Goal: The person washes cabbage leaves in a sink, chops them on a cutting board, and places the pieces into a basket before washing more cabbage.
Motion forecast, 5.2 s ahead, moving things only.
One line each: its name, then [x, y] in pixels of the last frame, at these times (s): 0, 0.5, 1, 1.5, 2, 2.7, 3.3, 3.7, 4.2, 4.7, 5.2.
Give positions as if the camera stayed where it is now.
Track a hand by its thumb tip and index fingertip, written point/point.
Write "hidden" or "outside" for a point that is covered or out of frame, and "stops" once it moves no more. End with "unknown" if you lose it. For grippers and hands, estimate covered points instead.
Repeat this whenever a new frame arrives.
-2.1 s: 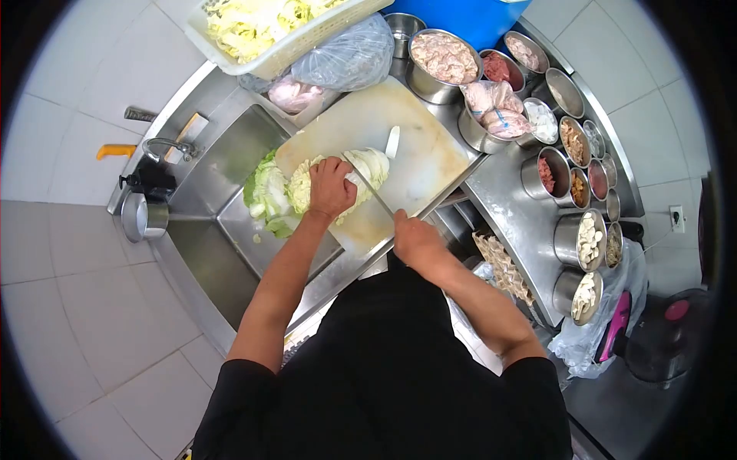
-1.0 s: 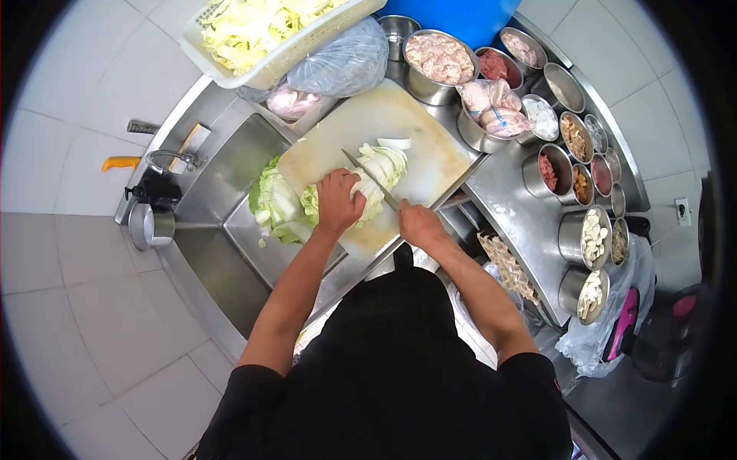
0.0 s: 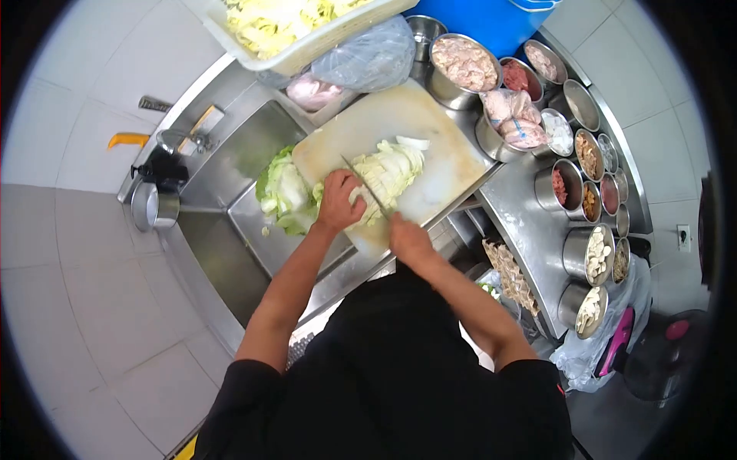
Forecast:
kitchen knife with orange handle: [377, 200] [366, 204] [378, 199] [368, 211] [375, 202] [390, 205] [456, 141] stops
pale yellow napa cabbage portion: [367, 183] [369, 182] [381, 176] [378, 176] [380, 176] [380, 176] [383, 171] [385, 161] outside hidden hidden
left hand: [358, 194]/[358, 179] [349, 200]/[348, 186] [352, 195]/[349, 180] [340, 204]/[334, 189] [323, 223]/[317, 214] [325, 216]/[322, 210] [358, 180]/[334, 182] [384, 146]/[361, 144] outside [310, 191]/[311, 185] [284, 185]/[291, 170]
right hand: [398, 227]/[400, 221] [388, 230]/[389, 223] [409, 229]/[410, 224] [394, 235]/[396, 229] [405, 233]/[407, 225] [415, 225]/[418, 221] [422, 129]/[427, 120] [404, 141]/[393, 135] unknown

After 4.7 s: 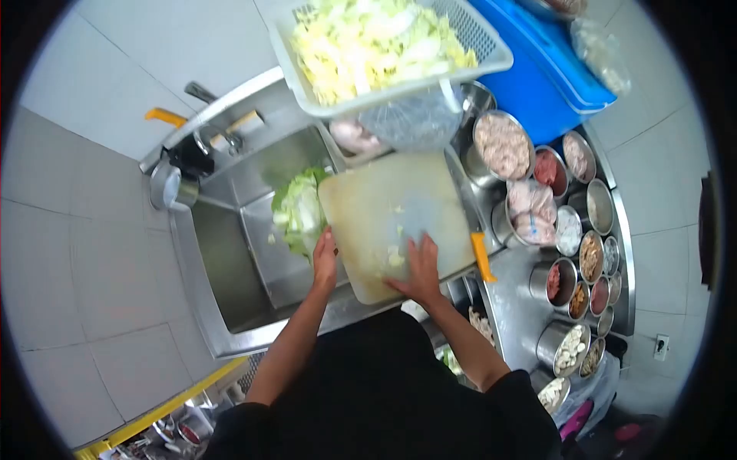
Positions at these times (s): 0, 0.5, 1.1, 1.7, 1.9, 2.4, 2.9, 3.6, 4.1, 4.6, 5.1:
bunch of green cabbage leaves: [299, 210] [299, 210] [299, 210] [299, 210] [299, 210] [299, 210] [281, 210] [274, 183] [274, 186] [274, 198] [238, 205]
left hand: [326, 230]/[328, 223] [305, 224]/[314, 209] [284, 194]/[286, 191] [229, 163]/[240, 165] [218, 141]/[229, 141] [261, 192]/[264, 191] [271, 196]/[272, 192] [262, 170]/[269, 168] [261, 170]/[270, 168] [261, 195]/[264, 179] [229, 200]/[228, 193]
right hand: [395, 265]/[419, 231] [310, 234]/[304, 227] [425, 182]/[426, 178] [368, 57]/[392, 35] [310, 198]/[314, 177] [301, 215]/[309, 209] [259, 176]/[263, 170] [310, 212]/[309, 213] [307, 201]/[305, 206] [329, 252]/[338, 244] [280, 199]/[278, 193]

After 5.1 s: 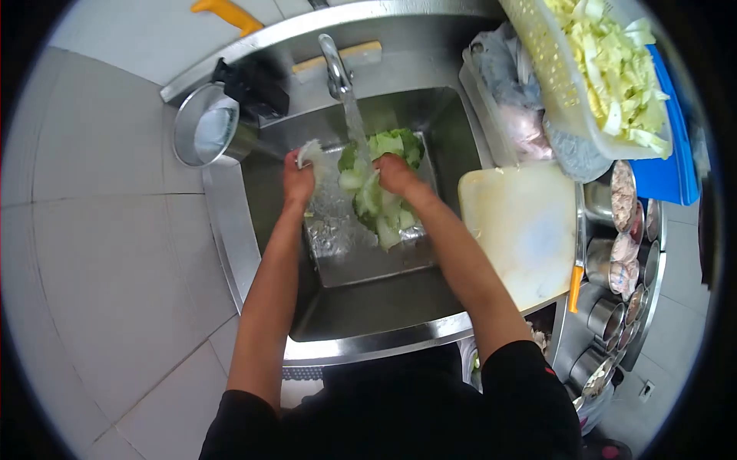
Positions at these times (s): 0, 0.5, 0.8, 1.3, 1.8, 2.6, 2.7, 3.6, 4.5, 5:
bunch of green cabbage leaves: [313, 166] [380, 166] [368, 133] [372, 137] [359, 154] [331, 149] [345, 150] [301, 236] [382, 160] [373, 155]
left hand: [308, 159]/[306, 147] [362, 130]/[377, 131] [354, 114]/[369, 112] [378, 107]/[371, 98] [359, 133]/[353, 130] [322, 137]/[320, 133] [339, 135]/[341, 133] [282, 225]/[281, 220] [382, 132]/[376, 131] [378, 116]/[381, 117]
right hand: [384, 171]/[378, 161] [368, 113]/[386, 114] [427, 149]/[416, 159] [416, 174]/[411, 178] [399, 226]/[407, 225] [372, 166]/[373, 160] [365, 160]/[358, 154] [352, 210]/[352, 202] [395, 151]/[396, 159] [405, 206]/[398, 208]

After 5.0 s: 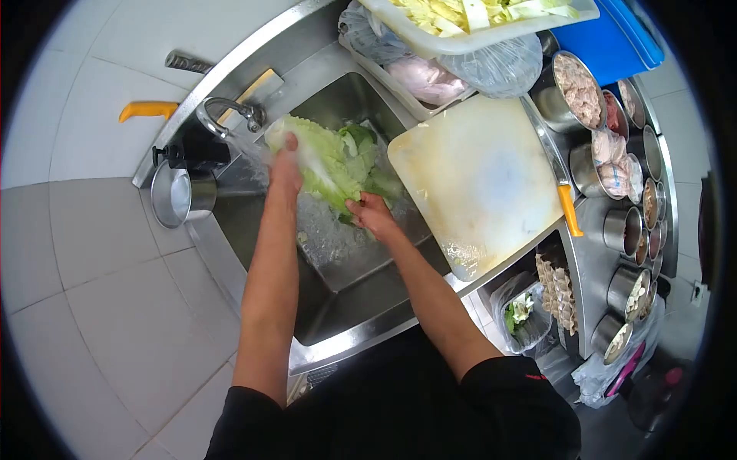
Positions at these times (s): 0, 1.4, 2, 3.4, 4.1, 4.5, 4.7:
bunch of green cabbage leaves: [319, 161] [285, 254] [315, 186] [251, 185] [279, 216] [264, 238] [274, 253]
left hand: [290, 130]/[299, 128] [272, 246]/[272, 244] [288, 176]/[310, 172] [220, 179]/[228, 171] [264, 204]/[268, 201] [254, 231]/[251, 228] [261, 247]/[257, 244]
right hand: [348, 195]/[346, 199] [336, 191]/[336, 183] [316, 174]/[314, 172] [303, 190]/[303, 197] [290, 193]/[293, 197] [367, 205]/[368, 197] [345, 175]/[340, 169]

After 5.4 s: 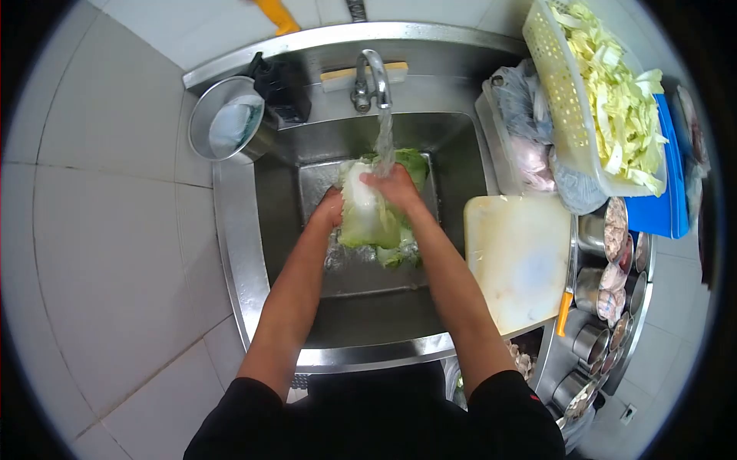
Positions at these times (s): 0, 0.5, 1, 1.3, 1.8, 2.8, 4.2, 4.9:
bunch of green cabbage leaves: [366, 207] [350, 183] [298, 169] [301, 171] [302, 162] [306, 251] [283, 236] [385, 192]
left hand: [358, 179]/[359, 177] [345, 158]/[341, 155] [272, 132]/[281, 129] [267, 131]/[277, 128] [269, 132]/[278, 127] [291, 237]/[285, 228] [269, 220]/[262, 213] [360, 147]/[377, 148]
right hand: [362, 180]/[369, 171] [361, 204]/[365, 192] [330, 221]/[326, 205] [330, 228]/[328, 216] [357, 217]/[353, 215] [412, 143]/[414, 121] [359, 147]/[363, 134] [369, 152]/[384, 145]

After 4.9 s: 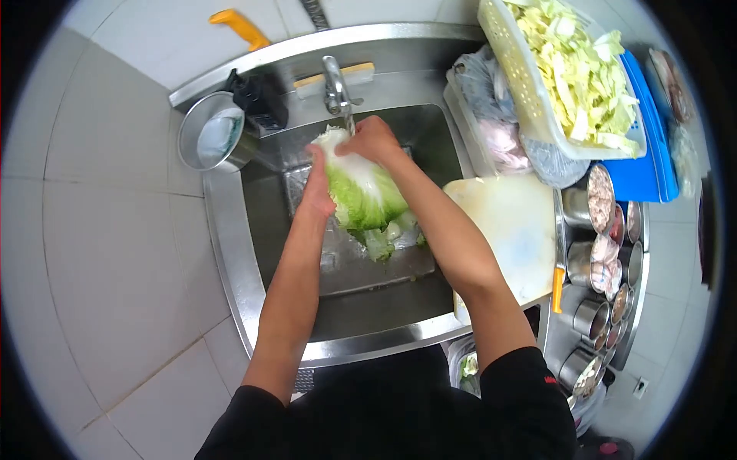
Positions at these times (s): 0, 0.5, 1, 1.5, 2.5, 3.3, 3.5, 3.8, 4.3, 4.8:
bunch of green cabbage leaves: [359, 184] [380, 154] [356, 141] [360, 135] [350, 143] [311, 252] [317, 270] [298, 248] [342, 181] [365, 153]
left hand: [332, 144]/[349, 144] [372, 115]/[369, 115] [348, 100]/[345, 98] [344, 92]/[345, 94] [331, 111]/[337, 106] [309, 243]/[299, 236] [310, 262]/[301, 256] [293, 237]/[286, 231] [323, 149]/[334, 146] [357, 119]/[353, 116]
right hand: [341, 148]/[355, 141] [399, 194]/[387, 179] [383, 185]/[381, 176] [397, 192]/[393, 186] [407, 208]/[407, 213] [351, 189]/[346, 183] [352, 189]/[347, 181] [351, 172]/[350, 165] [344, 148]/[352, 150] [372, 175]/[377, 168]

